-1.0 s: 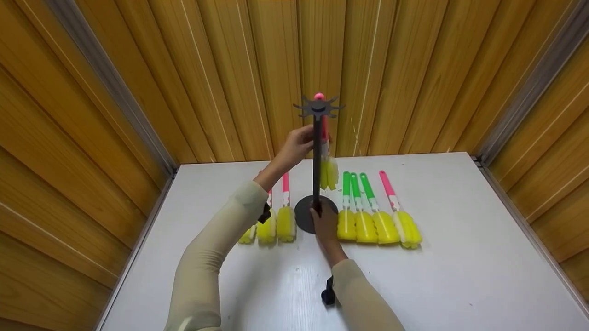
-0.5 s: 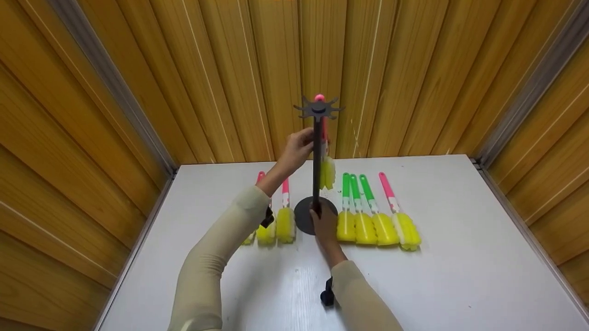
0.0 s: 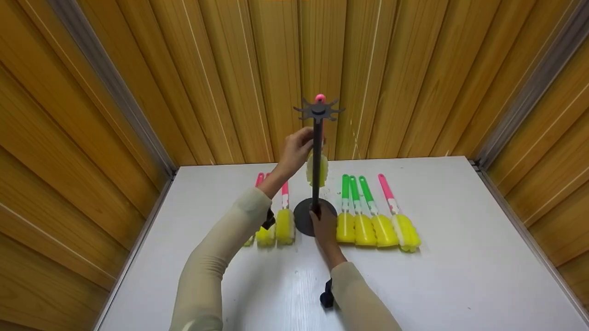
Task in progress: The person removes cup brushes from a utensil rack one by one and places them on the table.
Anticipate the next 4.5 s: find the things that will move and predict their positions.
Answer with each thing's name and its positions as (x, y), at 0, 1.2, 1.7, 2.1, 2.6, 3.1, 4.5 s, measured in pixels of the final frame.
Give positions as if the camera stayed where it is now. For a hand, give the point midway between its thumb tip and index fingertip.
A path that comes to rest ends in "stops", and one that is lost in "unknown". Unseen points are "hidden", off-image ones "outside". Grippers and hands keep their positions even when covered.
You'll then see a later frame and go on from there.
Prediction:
pink-handled yellow sponge cup brush: (319, 145) (312, 137) (308, 140) (304, 144) (281, 152) (266, 168) (227, 184)
left hand: (326, 140) (321, 133) (317, 135) (311, 138) (288, 147) (270, 161) (227, 172)

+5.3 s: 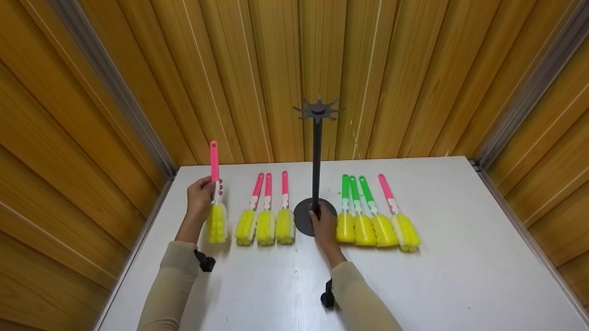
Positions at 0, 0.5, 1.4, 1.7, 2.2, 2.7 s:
pink-handled yellow sponge cup brush: (216, 191) (225, 192) (230, 200) (235, 202) (240, 207) (238, 208)
left hand: (219, 182) (228, 183) (233, 192) (238, 196) (242, 200) (239, 202)

